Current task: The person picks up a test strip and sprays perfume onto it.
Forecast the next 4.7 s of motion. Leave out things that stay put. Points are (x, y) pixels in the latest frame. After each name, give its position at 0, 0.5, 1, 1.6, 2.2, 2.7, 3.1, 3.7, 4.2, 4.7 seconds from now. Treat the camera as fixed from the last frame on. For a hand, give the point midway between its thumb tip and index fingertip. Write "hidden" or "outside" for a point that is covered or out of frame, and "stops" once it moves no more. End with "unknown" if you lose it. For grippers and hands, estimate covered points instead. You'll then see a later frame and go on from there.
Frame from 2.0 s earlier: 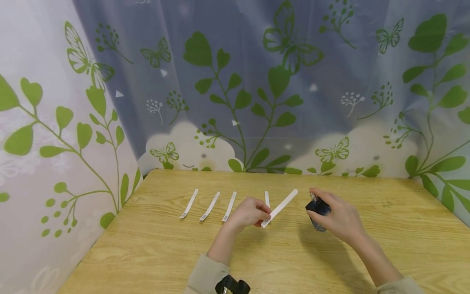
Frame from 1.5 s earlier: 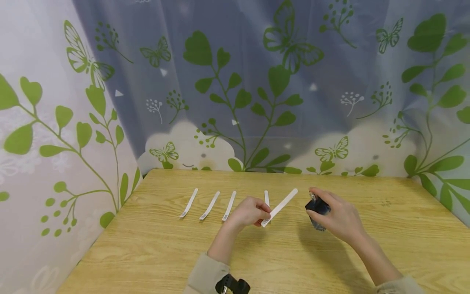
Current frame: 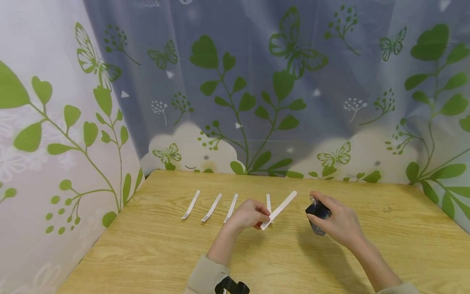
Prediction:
white paper test strip: (279, 210) (273, 206) (263, 204) (260, 203) (258, 204) (256, 208) (251, 209) (250, 209) (251, 204) (251, 204)
left hand: (268, 215) (264, 213) (255, 210) (254, 211) (253, 212) (251, 214) (249, 214) (249, 214) (245, 214) (251, 209)

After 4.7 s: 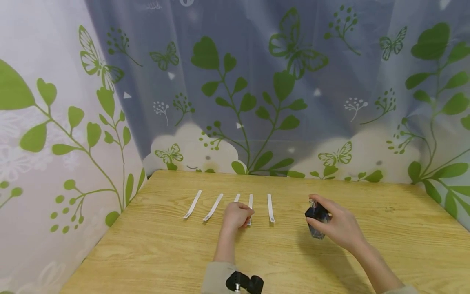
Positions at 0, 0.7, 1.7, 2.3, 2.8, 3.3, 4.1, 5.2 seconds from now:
white paper test strip: (270, 208) (270, 208) (271, 207) (280, 209) (281, 204) (279, 203) (277, 204) (281, 210)
left hand: (252, 208) (268, 204) (273, 213) (267, 212) (271, 211) (270, 210) (266, 210) (267, 216)

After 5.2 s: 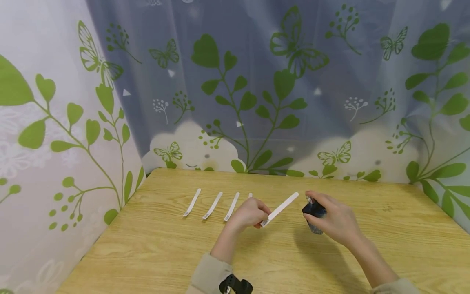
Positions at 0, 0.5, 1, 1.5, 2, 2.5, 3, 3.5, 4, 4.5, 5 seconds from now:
white paper test strip: (281, 209) (281, 210) (280, 210) (278, 209) (278, 209) (279, 209) (280, 209) (278, 210) (277, 209) (272, 204) (268, 202)

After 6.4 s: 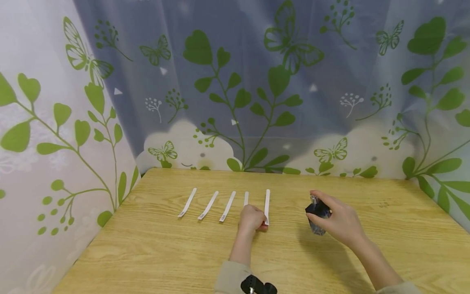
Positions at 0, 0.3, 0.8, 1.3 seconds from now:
dark glass perfume bottle: (318, 216) (319, 216) (326, 213) (330, 211)
right hand: (305, 201) (306, 201) (314, 197) (321, 196)

